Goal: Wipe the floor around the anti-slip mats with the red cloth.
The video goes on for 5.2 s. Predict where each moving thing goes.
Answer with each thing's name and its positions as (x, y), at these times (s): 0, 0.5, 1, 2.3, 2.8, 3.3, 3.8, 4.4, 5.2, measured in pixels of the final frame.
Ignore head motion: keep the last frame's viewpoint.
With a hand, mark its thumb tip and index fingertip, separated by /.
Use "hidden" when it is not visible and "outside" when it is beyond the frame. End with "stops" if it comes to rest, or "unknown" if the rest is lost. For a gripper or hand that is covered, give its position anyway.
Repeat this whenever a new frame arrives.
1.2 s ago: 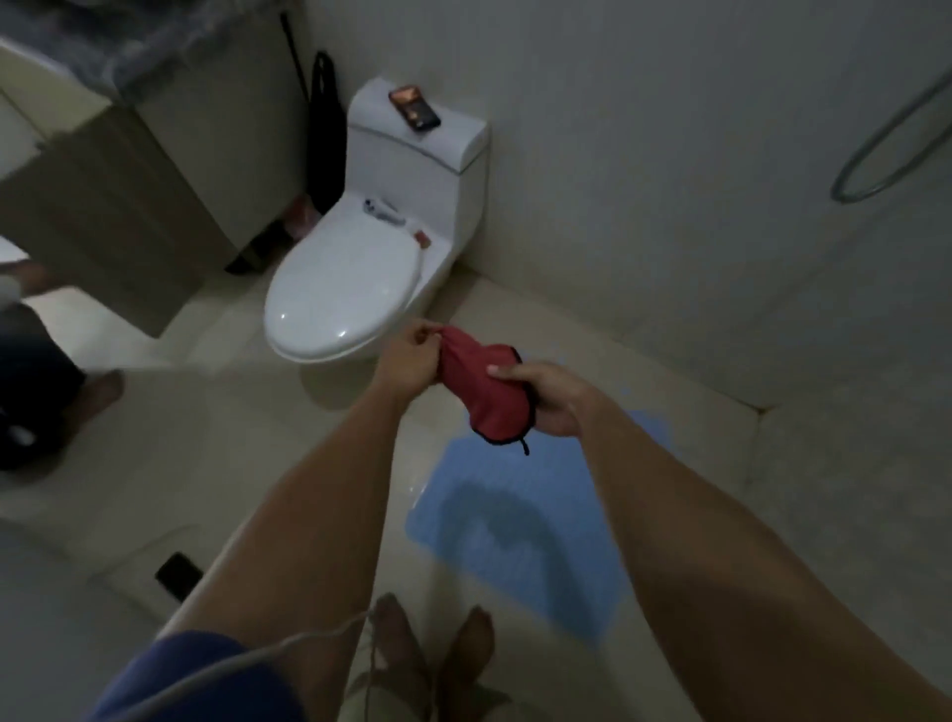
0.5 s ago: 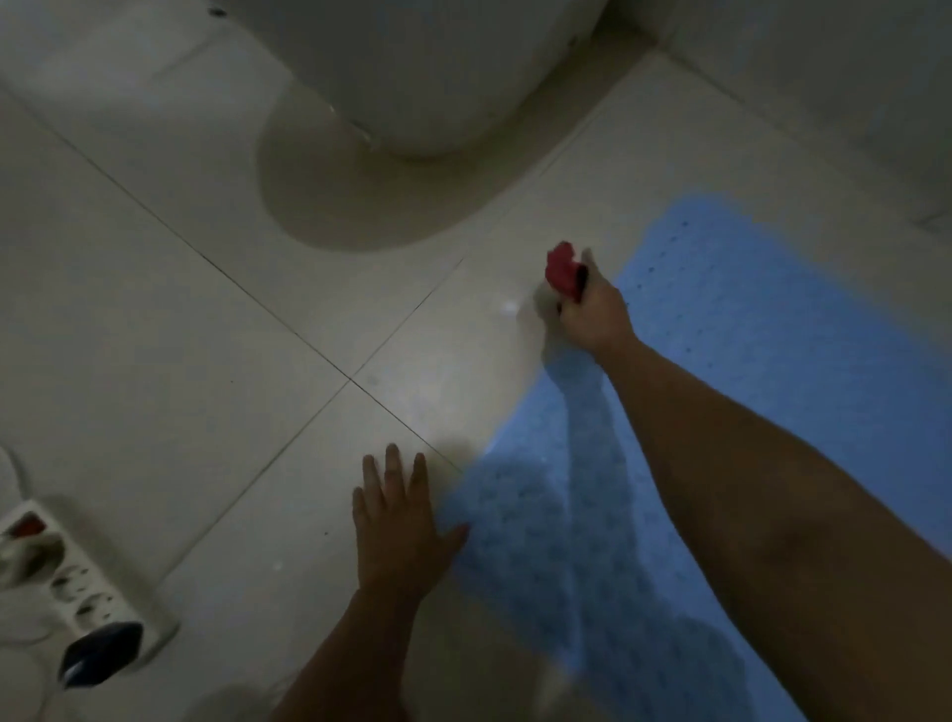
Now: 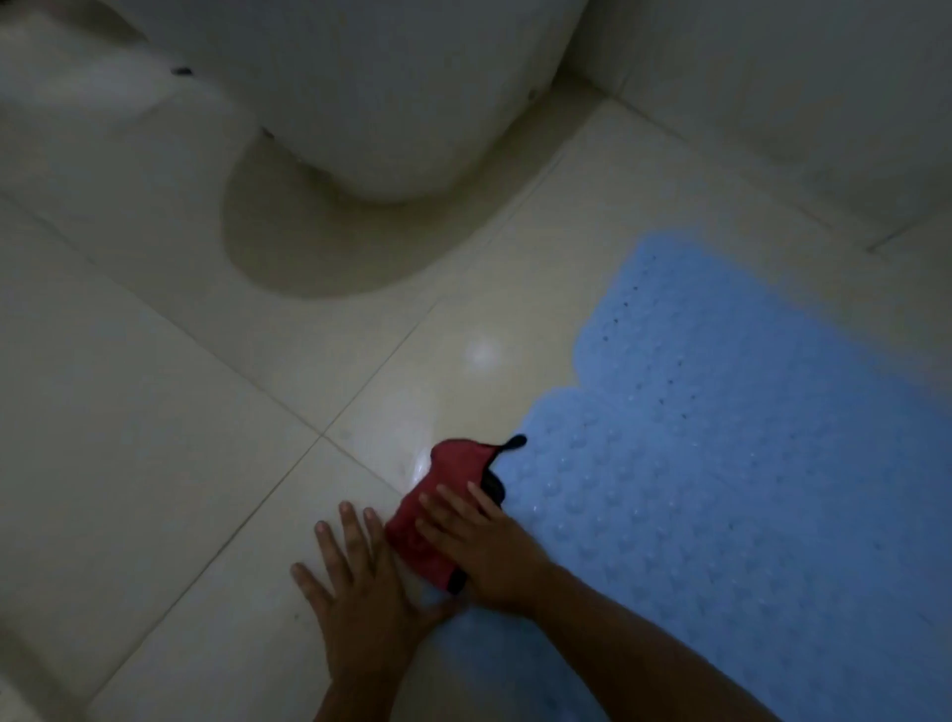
red cloth with black trim: (443, 509) (460, 407) (528, 360) (616, 245) (737, 227) (747, 257) (745, 258) (851, 298) outside
left hand: (471, 597)/(379, 531) (476, 603)/(394, 498) (493, 547)/(453, 465) (596, 330)/(585, 299) (602, 327)/(584, 295) (601, 321)/(581, 300) (741, 380)/(730, 340) stops
right hand: (462, 579)/(430, 529) (465, 456)/(448, 407) (538, 399)/(518, 354) (598, 273)/(600, 242) (709, 235)/(707, 233) (725, 272)/(732, 248) (726, 278)/(725, 253) (818, 311)/(811, 303) outside

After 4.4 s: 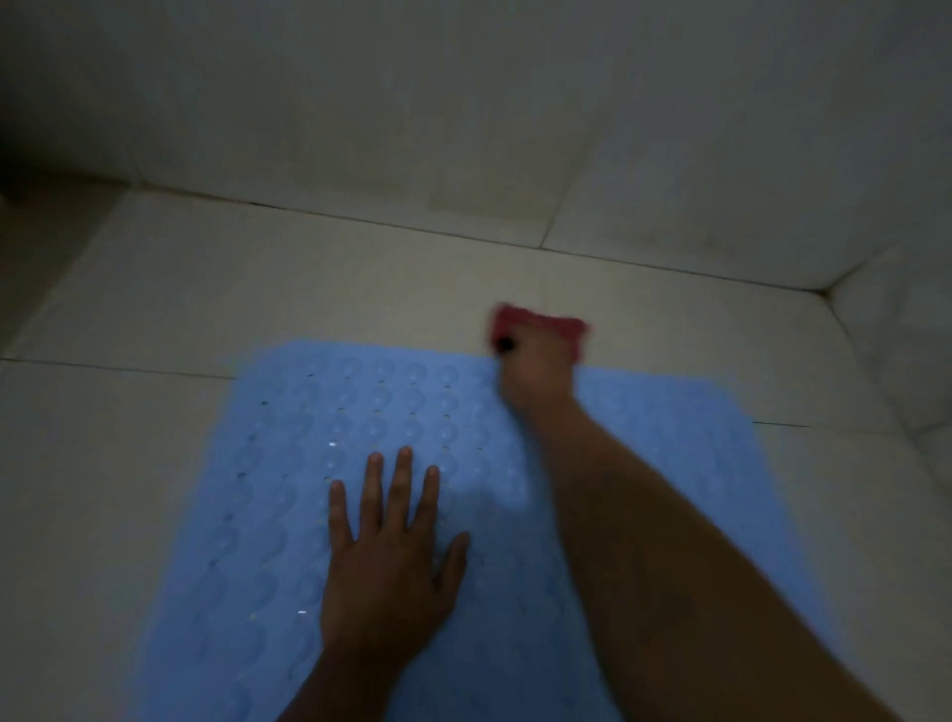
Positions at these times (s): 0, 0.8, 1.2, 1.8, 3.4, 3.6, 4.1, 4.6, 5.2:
red cloth with black trim: (537, 332) (764, 432) (866, 606) outside hidden outside outside outside outside
left hand: (457, 541)/(427, 478) (460, 538)/(426, 472) (503, 576)/(432, 476) outside outside outside unknown
right hand: (513, 363)/(504, 353) (755, 458)/(739, 439) (887, 659)/(829, 598) outside unknown

